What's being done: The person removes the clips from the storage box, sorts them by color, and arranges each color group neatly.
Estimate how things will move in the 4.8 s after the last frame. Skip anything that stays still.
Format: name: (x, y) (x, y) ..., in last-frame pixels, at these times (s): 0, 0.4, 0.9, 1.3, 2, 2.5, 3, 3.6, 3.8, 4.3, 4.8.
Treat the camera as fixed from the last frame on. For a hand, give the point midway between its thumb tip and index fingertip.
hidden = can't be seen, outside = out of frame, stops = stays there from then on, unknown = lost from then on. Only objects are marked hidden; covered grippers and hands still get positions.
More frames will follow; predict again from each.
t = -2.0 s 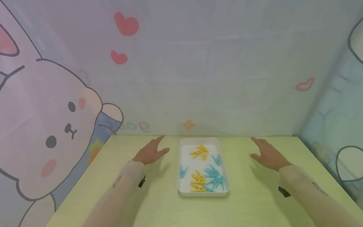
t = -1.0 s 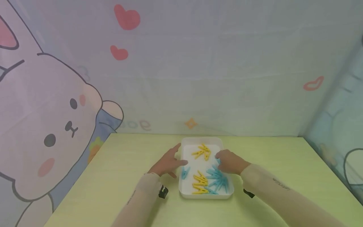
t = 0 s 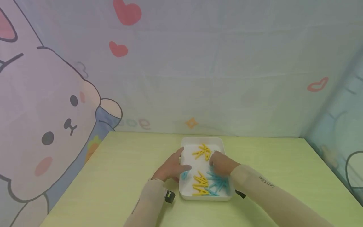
blue clip: hidden hidden (212, 162) (214, 156) (228, 143) (230, 150) stops
blue clip: (213, 177) (213, 177) (213, 177) (213, 177) (213, 177) (213, 177) (213, 177) (213, 177) (213, 177) (213, 177) (208, 171)
right hand: (210, 165) (208, 163) (210, 164) (210, 156) (223, 142) (225, 149) (225, 150) (225, 142) (221, 146) (212, 166) (210, 166)

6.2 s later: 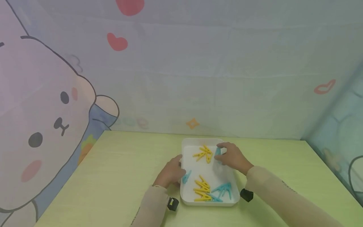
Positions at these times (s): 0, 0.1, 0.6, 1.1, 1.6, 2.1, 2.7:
blue clip: (218, 151) (221, 149) (235, 140) (242, 147) (242, 152) (241, 153) hidden
right hand: (213, 149) (215, 146) (230, 139) (236, 143) (235, 149) (235, 150) (220, 145)

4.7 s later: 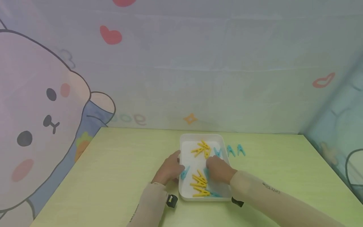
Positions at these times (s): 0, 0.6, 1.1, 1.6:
blue clip: (206, 172) (204, 168) (204, 167) (211, 145)
right hand: (207, 169) (200, 168) (201, 166) (207, 144)

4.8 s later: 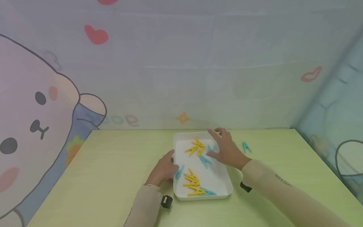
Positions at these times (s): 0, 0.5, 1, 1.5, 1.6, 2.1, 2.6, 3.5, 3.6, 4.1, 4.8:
blue clip: (204, 160) (204, 160) (204, 159) (203, 159) (203, 158) (208, 147) (226, 135) (255, 139) (256, 140) (257, 144) (257, 145)
right hand: (205, 140) (200, 158) (199, 159) (199, 158) (199, 157) (205, 145) (221, 133) (248, 137) (250, 138) (250, 142) (247, 131)

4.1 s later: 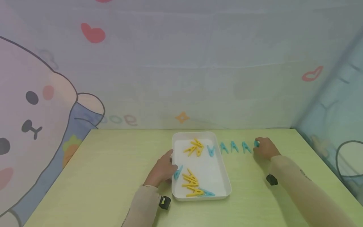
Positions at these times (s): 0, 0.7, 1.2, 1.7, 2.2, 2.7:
right hand: (250, 142) (247, 131) (223, 132) (207, 146) (205, 153) (204, 152)

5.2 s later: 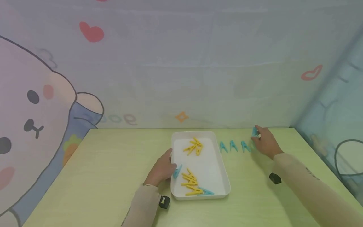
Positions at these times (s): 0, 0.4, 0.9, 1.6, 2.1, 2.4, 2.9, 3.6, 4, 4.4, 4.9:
blue clip: (255, 132) (265, 137) (266, 144) stops
blue clip: (207, 192) (207, 192) (207, 192) (207, 192) (207, 192) (207, 192) (207, 192) (192, 180) (191, 173) (196, 169) (202, 162)
right hand: (248, 130) (258, 135) (259, 141) (259, 131) (228, 134) (213, 147) (204, 177) (192, 177) (190, 176) (194, 168) (199, 159)

